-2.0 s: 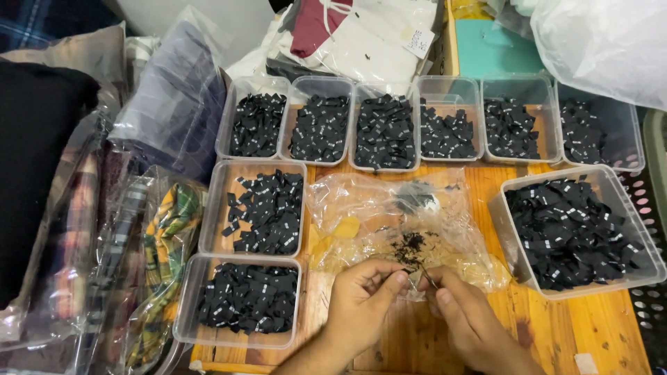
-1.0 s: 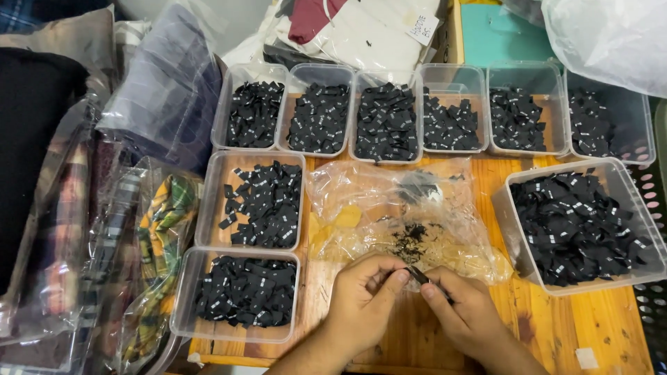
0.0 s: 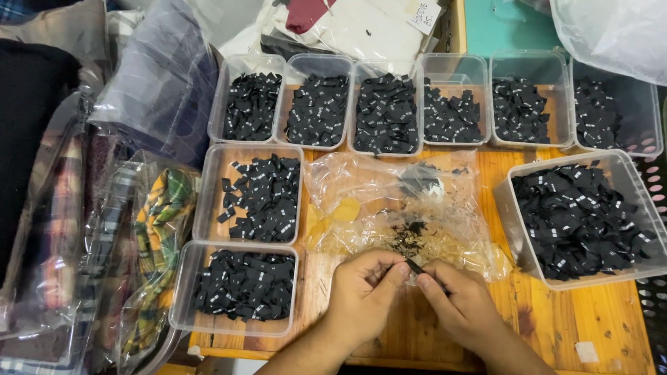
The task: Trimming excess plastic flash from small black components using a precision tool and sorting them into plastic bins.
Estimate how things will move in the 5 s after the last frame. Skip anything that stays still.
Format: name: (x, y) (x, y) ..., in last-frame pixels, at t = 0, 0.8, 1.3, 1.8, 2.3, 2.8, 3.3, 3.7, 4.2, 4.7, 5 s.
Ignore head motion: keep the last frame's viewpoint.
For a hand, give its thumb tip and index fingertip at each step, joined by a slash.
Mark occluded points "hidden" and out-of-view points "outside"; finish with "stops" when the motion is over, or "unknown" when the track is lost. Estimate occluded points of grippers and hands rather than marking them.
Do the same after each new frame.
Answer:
small black thread snips: (417, 269) (414, 266) (420, 265) (416, 268) (414, 268) (420, 263) (445, 277) (443, 278) (445, 272) (437, 271) (445, 265)
small black label: (406, 261) (406, 259) (407, 260) (407, 263) (407, 263) (411, 262) (409, 264) (410, 268) (411, 265) (414, 272) (416, 272)
right hand: (422, 277)/(424, 290) (420, 274)/(426, 293) (428, 273)/(435, 298) (422, 278)/(426, 292) (421, 278)/(422, 290) (431, 272)/(429, 291) (426, 282)/(427, 275) (420, 280)/(420, 267) (420, 277)/(422, 272) (422, 281)/(423, 283) (428, 273)/(427, 267)

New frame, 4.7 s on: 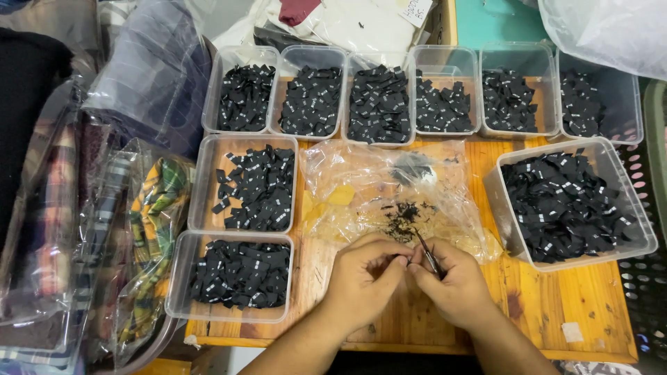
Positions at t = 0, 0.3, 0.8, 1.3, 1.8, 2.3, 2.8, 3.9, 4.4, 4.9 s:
small black thread snips: (429, 256) (437, 250) (434, 249) (430, 263) (409, 258) (407, 254) (405, 254) (407, 252) (440, 251) (445, 246)
small black label: (406, 257) (409, 257) (406, 253) (401, 244) stops
left hand: (402, 259)/(412, 253) (403, 257)/(407, 251) (404, 256)/(406, 248) (397, 251)/(401, 254) (396, 252)/(399, 253) (396, 253)/(399, 253) (397, 252)/(400, 252) (398, 250)/(401, 250) (385, 248)/(400, 237) (395, 256)/(404, 237)
right hand: (414, 267)/(416, 268) (420, 258)/(419, 253) (415, 256)/(413, 253) (434, 261)/(414, 274) (418, 271)/(404, 266) (414, 269)/(401, 264) (412, 268)/(401, 268) (416, 262)/(409, 279) (425, 256)/(418, 253) (423, 250)/(418, 246)

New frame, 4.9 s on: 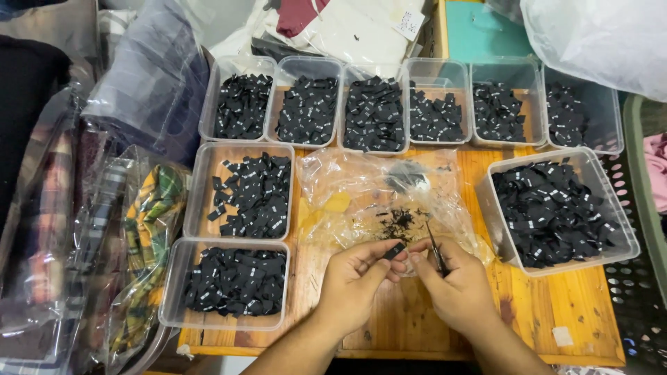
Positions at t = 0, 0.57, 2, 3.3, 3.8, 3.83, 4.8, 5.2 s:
small black thread snips: (438, 253) (439, 254) (550, 283) (572, 179) (569, 206) (565, 209) (434, 256) (432, 258)
left hand: (389, 263)/(398, 244) (400, 266)/(407, 249) (401, 273)/(410, 261) (407, 270)/(416, 258) (411, 270)/(421, 260) (412, 271)/(421, 257) (395, 257)/(396, 245) (391, 258)/(391, 247)
right hand: (417, 257)/(411, 254) (416, 258)/(417, 257) (536, 284)/(538, 262) (550, 176)/(545, 178) (533, 210)/(530, 215) (526, 218)/(524, 221) (411, 261)/(413, 255) (410, 259)/(411, 253)

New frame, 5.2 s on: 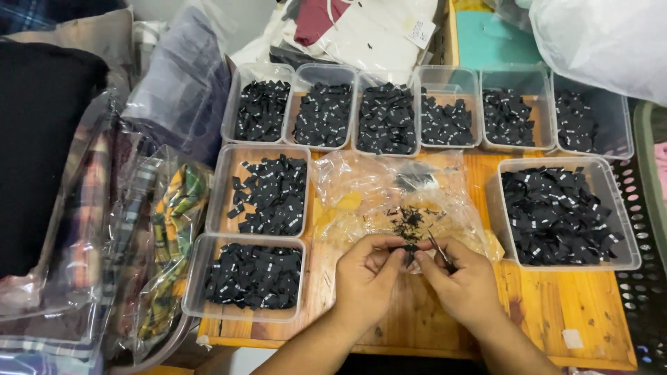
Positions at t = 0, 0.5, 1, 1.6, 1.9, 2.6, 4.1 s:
small black thread snips: (442, 255) (438, 239) (438, 251) (430, 247) (423, 247) (440, 251) (405, 254)
small black label: (410, 253) (404, 246) (406, 248) (404, 252) (399, 248) (408, 253) (396, 246)
right hand: (421, 256)/(422, 250) (417, 247)/(414, 245) (418, 253)/(414, 245) (437, 256)/(416, 256) (431, 258)/(423, 264) (416, 259)/(415, 255) (411, 267)/(405, 278)

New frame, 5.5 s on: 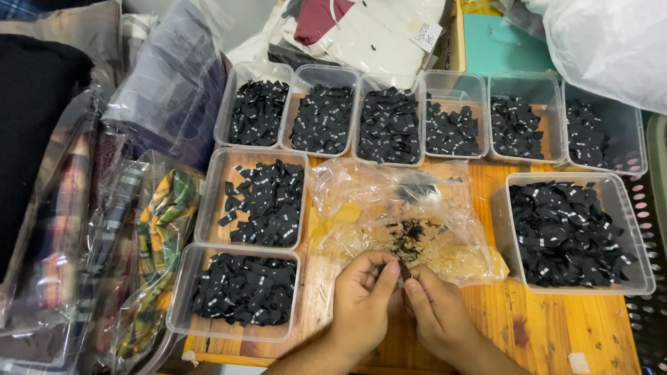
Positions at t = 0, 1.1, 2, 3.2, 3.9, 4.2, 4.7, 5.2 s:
small black thread snips: (404, 271) (405, 270) (416, 266) (456, 256) (448, 275) (452, 269) (440, 265) (418, 269)
small black label: (397, 264) (397, 266) (401, 268) (405, 271) (412, 273) (418, 279) (407, 265) (405, 268)
left hand: (396, 265)/(399, 263) (398, 266)/(401, 266) (405, 270)/(410, 267) (408, 279)/(405, 255) (409, 280)/(405, 252) (415, 285)/(415, 265) (404, 272)/(408, 262) (403, 271)/(406, 264)
right hand: (410, 284)/(405, 296) (410, 281)/(409, 295) (427, 271)/(416, 286) (442, 268)/(428, 260) (426, 280)/(424, 274) (425, 276)/(427, 281) (434, 276)/(423, 281) (427, 283)/(424, 291)

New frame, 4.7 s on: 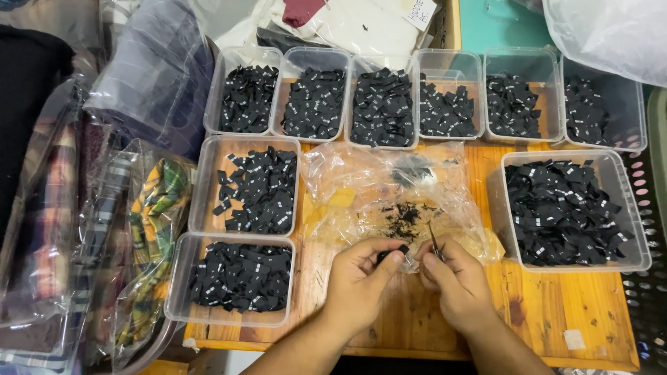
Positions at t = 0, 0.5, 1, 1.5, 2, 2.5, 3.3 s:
small black thread snips: (436, 248) (413, 253) (409, 258) (409, 259) (407, 257) stops
right hand: (430, 258)/(419, 264) (423, 266)/(420, 274) (414, 274)/(407, 274) (414, 271)/(414, 281) (414, 270)/(412, 282) (411, 268)/(416, 286) (410, 261)/(420, 290)

